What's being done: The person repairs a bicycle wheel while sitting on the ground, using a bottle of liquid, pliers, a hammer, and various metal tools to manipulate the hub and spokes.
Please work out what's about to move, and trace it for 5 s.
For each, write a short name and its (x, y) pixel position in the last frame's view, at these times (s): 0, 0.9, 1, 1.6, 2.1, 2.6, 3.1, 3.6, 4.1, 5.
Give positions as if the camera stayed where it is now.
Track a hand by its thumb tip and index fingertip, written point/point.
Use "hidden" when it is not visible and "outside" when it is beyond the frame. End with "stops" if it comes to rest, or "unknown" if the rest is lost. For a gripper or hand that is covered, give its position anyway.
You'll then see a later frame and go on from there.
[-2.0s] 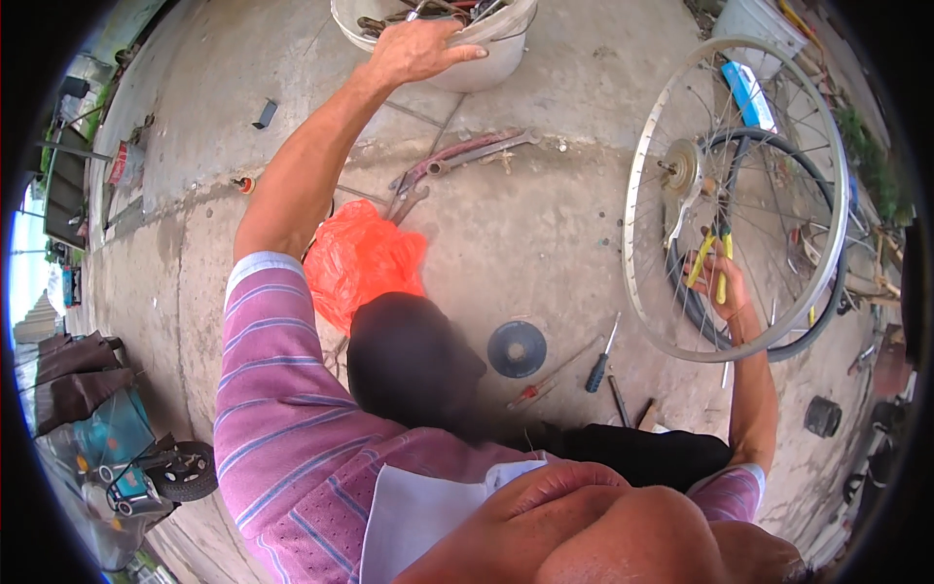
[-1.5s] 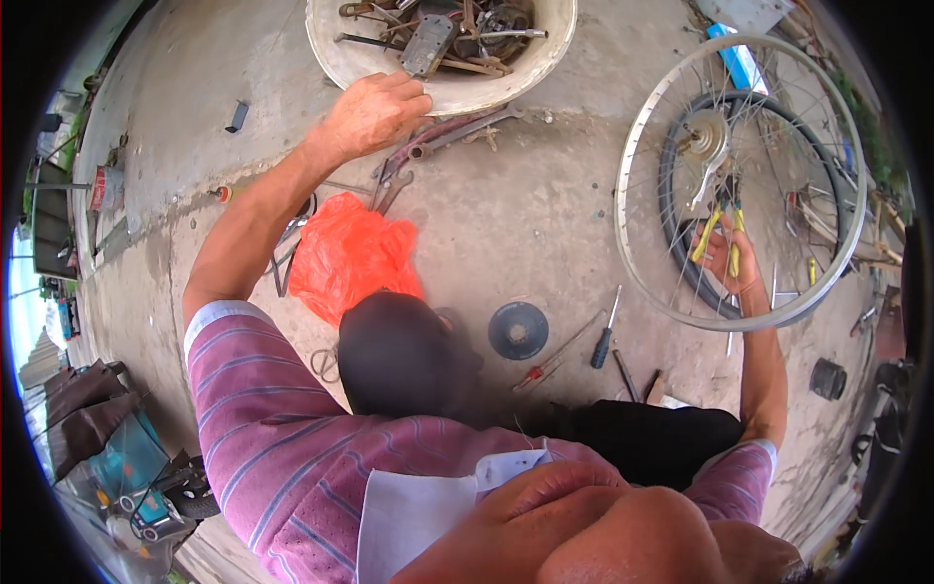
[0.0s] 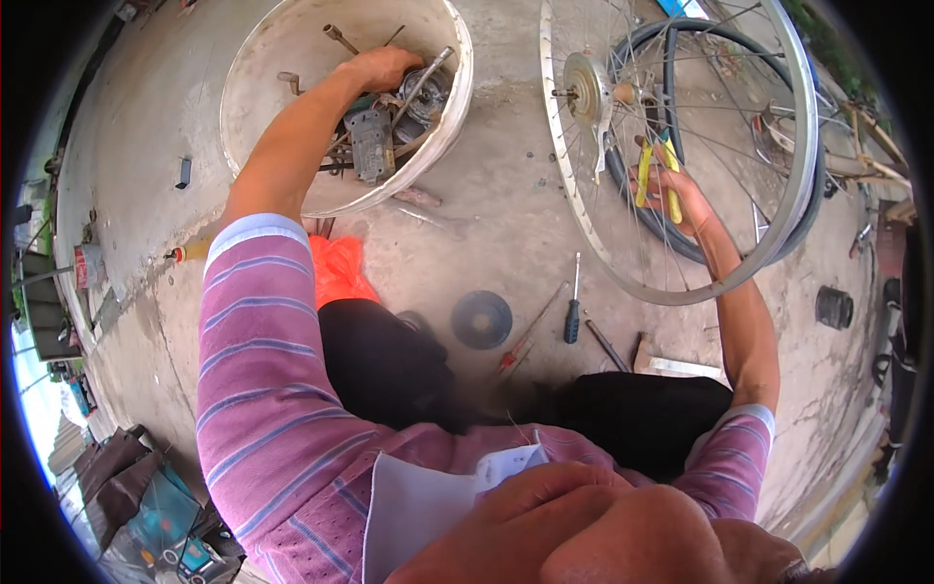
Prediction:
spoked bicycle wheel: (676, 131) (693, 144) (690, 142) (677, 115) (689, 123) (687, 132) (670, 145) (675, 152) (682, 153) (692, 164)
yellow-handled pliers: (657, 168) (672, 183) (667, 181) (657, 167) (673, 175) (667, 183) (659, 177) (661, 176) (664, 183) (681, 190)
dull double open-ended wrench: hidden hidden hidden hidden (236, 40) (509, 82) (513, 182) (535, 175) (554, 140) (576, 134)
left hand: (400, 73)/(421, 66) (373, 63)/(364, 61) (373, 64)/(360, 65) (391, 77)/(390, 74) (213, 31)/(237, 23) (423, 79)/(436, 50) (526, 151)/(534, 178) (544, 150)/(564, 176) (562, 116)/(569, 123) (578, 126)/(573, 138)
right hand: (657, 175)/(646, 146) (669, 183)/(651, 156) (673, 186)/(654, 158) (661, 168)/(641, 144) (675, 179)/(656, 160) (673, 176)/(648, 164) (660, 174)/(642, 162) (661, 175)/(645, 160) (666, 179)/(647, 162) (684, 196)/(657, 173)

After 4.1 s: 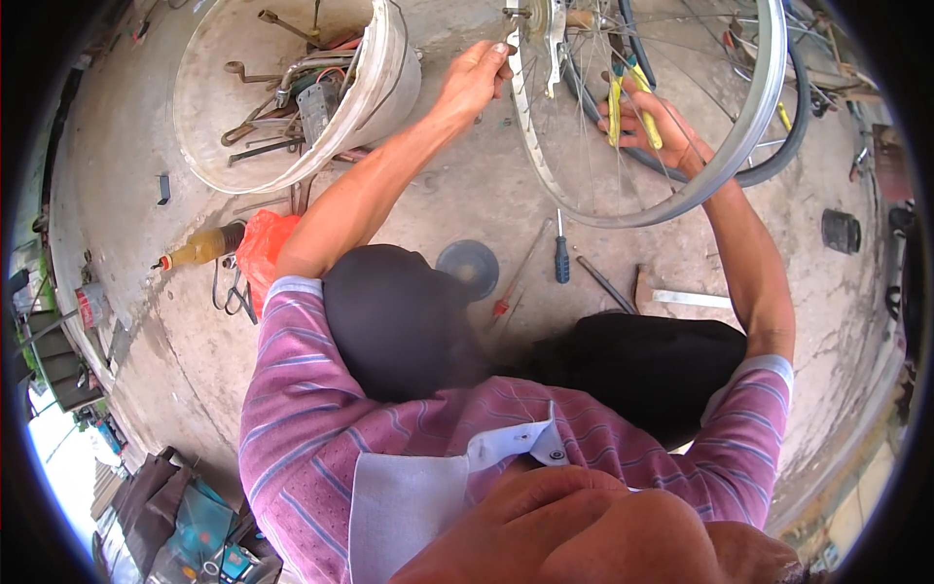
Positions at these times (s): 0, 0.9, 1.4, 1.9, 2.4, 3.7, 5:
spoked bicycle wheel: (642, 66) (653, 73) (617, 65) (618, 62) (621, 75) (621, 75) (559, 37)
yellow-handled pliers: (629, 99) (646, 102) (616, 103) (616, 105) (619, 109) (621, 105) (614, 112)
dull double open-ended wrench: (501, 73) (523, 63) (513, 77) (503, 80) (499, 28) (492, 27) (469, 50)
left hand: (503, 48)/(515, 55) (523, 55)/(521, 69) (500, 41)/(518, 63) (491, 34)/(521, 67) outside (495, 40)/(489, 41) (476, 29)/(476, 33)
right hand: (628, 93)/(608, 82) (649, 105)/(618, 90) (613, 102)/(588, 92) (604, 118)/(594, 98) (612, 121)/(600, 112) (614, 121)/(600, 109) (596, 127)/(591, 112)

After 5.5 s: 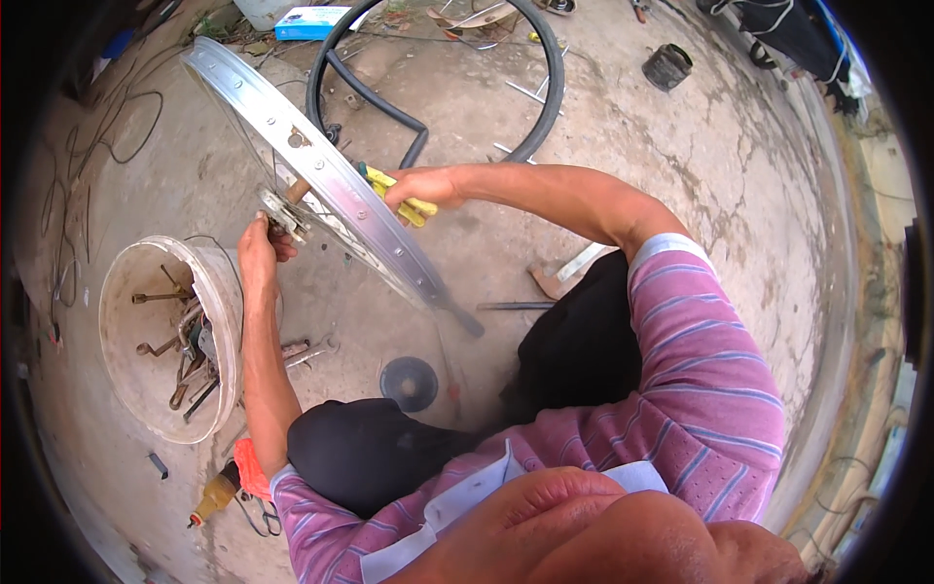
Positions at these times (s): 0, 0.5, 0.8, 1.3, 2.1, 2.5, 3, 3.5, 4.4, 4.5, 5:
spoked bicycle wheel: (311, 178) (307, 180) (315, 175) (345, 154) (388, 145) (397, 133) (394, 134) (407, 132) (403, 135) (402, 139) (382, 154)
yellow-handled pliers: (391, 191) (390, 192) (417, 203) (390, 177) (405, 175) (412, 172) (409, 173) (417, 173) (409, 172) (406, 174) (399, 174)
white tool bucket: (172, 336) (172, 336) (172, 336) (172, 336) (172, 336) (172, 336) (172, 336) (188, 368) (170, 379) stops
dull double open-ended wrench: (274, 234) (268, 232) (278, 229) hidden hidden (252, 256) (252, 256) (252, 256) (263, 246) (257, 248) (209, 260)
left hand: (264, 216)/(280, 231) (263, 219)/(271, 222) (267, 218)/(281, 227) (273, 205)/(281, 218) (281, 202)/(282, 208) (299, 199)/(307, 206) (301, 310)/(297, 312) (266, 369)/(254, 368) (265, 253)/(264, 244) (268, 257)/(264, 250) (206, 230)/(207, 226)
right hand: (385, 212)/(378, 204) (384, 214)/(377, 209) (383, 207)/(374, 202) (390, 193)/(383, 194) (408, 185)/(388, 177) (411, 179)/(393, 169) (410, 177)/(389, 176) (417, 176)/(398, 172) (407, 178)/(390, 167) (406, 181)/(389, 170) (401, 184)/(377, 175)

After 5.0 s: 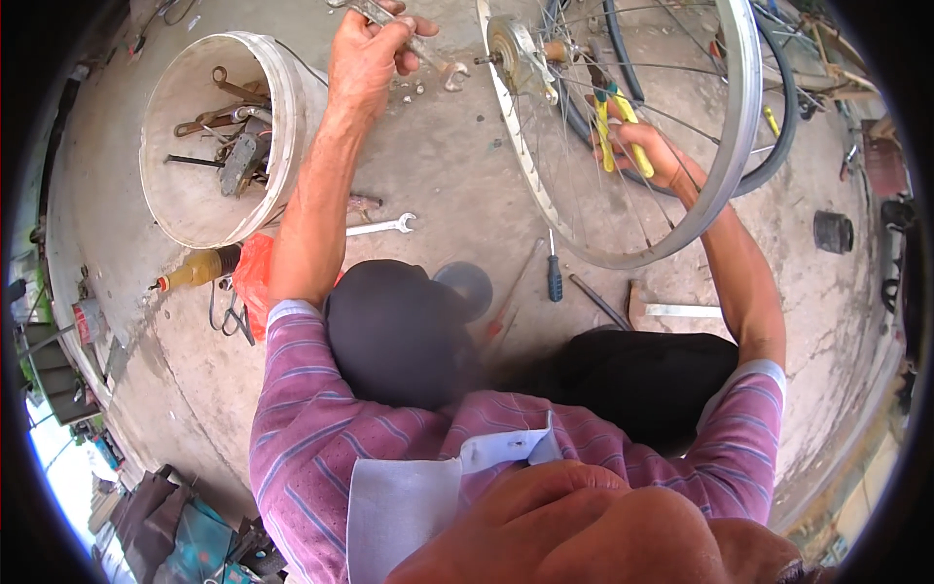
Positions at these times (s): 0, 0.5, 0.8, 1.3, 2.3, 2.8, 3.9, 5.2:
spoked bicycle wheel: (616, 95) (598, 94) (593, 93) (602, 91) (604, 89) (617, 91) (608, 92) (602, 93)
dull double open-ended wrench: (413, 44) (478, 25) (483, 24) (464, 30) (473, 58) (510, 195) stops
left hand: (408, 16)/(408, 15) (471, 6)/outside (481, 1)/outside (476, 18)/(467, 26) (482, 64)/(470, 46) (492, 46)/(495, 75) (485, 49)/(490, 76) (482, 50)/(482, 73)
right hand: (616, 134)/(592, 106) (607, 128)/(591, 126) (599, 125)/(584, 123) (607, 130)/(593, 122) (607, 137)/(590, 119) (608, 133)/(590, 105) (598, 133)/(580, 110) (597, 137)/(583, 126)

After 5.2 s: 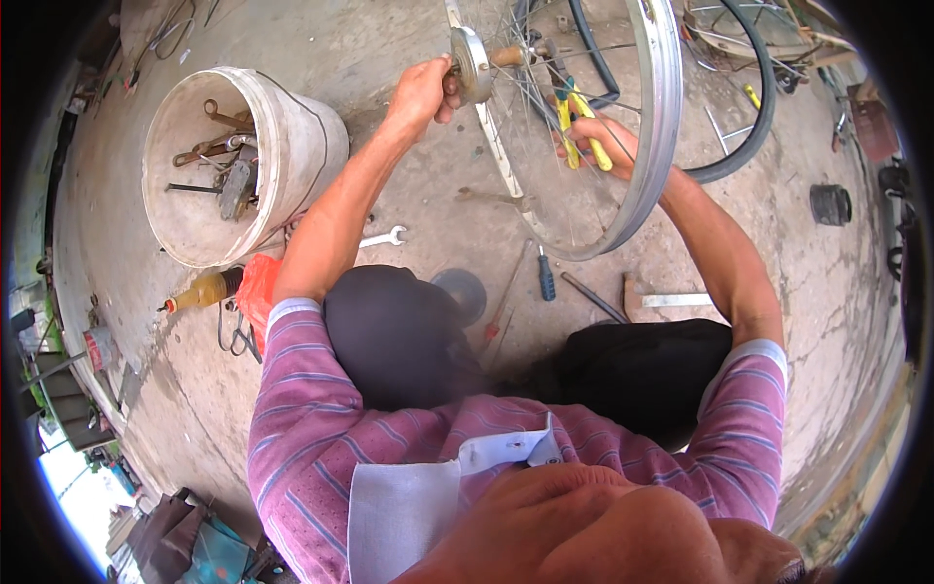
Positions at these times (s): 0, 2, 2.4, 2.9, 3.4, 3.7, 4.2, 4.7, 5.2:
spoked bicycle wheel: (569, 88) (562, 89) (572, 107) (567, 107) (563, 101) (560, 92) (561, 96) (568, 91) (569, 92)
left hand: (449, 61)/(453, 83) (447, 62)/(450, 83) (443, 63)/(449, 85) (439, 64)/(446, 85) (435, 71)/(444, 93) (433, 69)/(445, 92) (438, 77)/(432, 69) (441, 66)/(444, 78) (440, 65)/(441, 67)

